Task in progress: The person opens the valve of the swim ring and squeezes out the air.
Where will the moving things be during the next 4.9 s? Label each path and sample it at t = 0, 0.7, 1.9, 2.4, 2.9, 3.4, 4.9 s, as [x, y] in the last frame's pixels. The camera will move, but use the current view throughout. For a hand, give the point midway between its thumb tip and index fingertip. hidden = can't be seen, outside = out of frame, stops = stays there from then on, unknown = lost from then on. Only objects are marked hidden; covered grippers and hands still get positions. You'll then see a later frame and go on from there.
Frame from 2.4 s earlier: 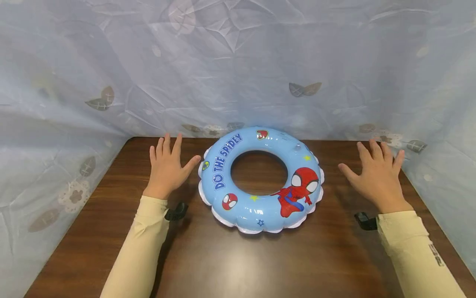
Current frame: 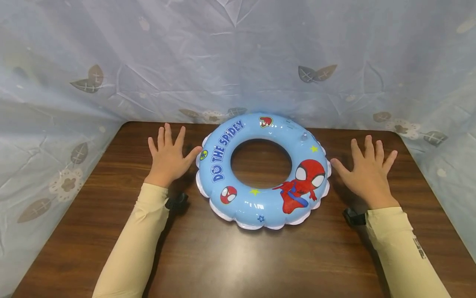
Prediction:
left hand: [191, 137] [190, 137] [213, 158] [215, 155] [221, 161] [223, 169] [228, 171]
right hand: [342, 150] [334, 151] [319, 161] [321, 164] [319, 158] [315, 162] [315, 157]

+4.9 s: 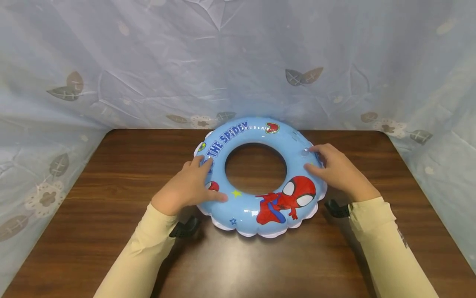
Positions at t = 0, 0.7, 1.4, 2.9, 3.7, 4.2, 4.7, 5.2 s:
blue Spider-Man inflatable swim ring: [258, 175] [259, 177] [259, 178] [257, 179] [257, 181] [257, 181] [257, 184] [257, 186]
left hand: [218, 177] [217, 170] [222, 168] [216, 162] [216, 169] [217, 161] [216, 167] [217, 168]
right hand: [306, 159] [307, 168] [306, 167] [302, 172] [304, 171] [304, 168] [306, 170] [307, 171]

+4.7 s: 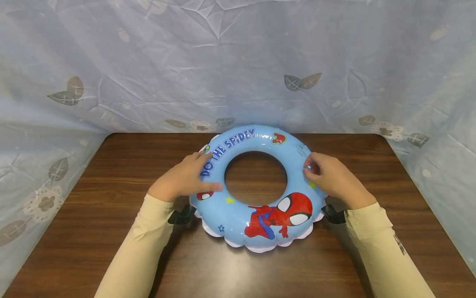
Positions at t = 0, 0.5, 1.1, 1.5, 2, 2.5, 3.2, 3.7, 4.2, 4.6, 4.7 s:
right hand: [305, 172] [306, 173] [307, 172] [307, 172] [307, 171] [306, 170] [307, 168] [308, 165] stops

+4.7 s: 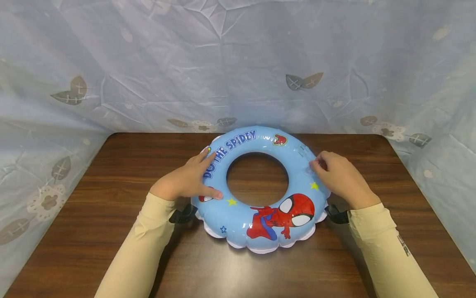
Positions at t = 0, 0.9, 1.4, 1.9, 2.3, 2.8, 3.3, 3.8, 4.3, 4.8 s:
left hand: [219, 172] [215, 165] [215, 165] [215, 162] [223, 165] [242, 211] [242, 210] [251, 210] [258, 214] [264, 214]
right hand: [312, 166] [306, 167] [305, 168] [305, 164] [306, 161] [284, 203] [283, 207] [280, 206] [277, 207] [269, 213]

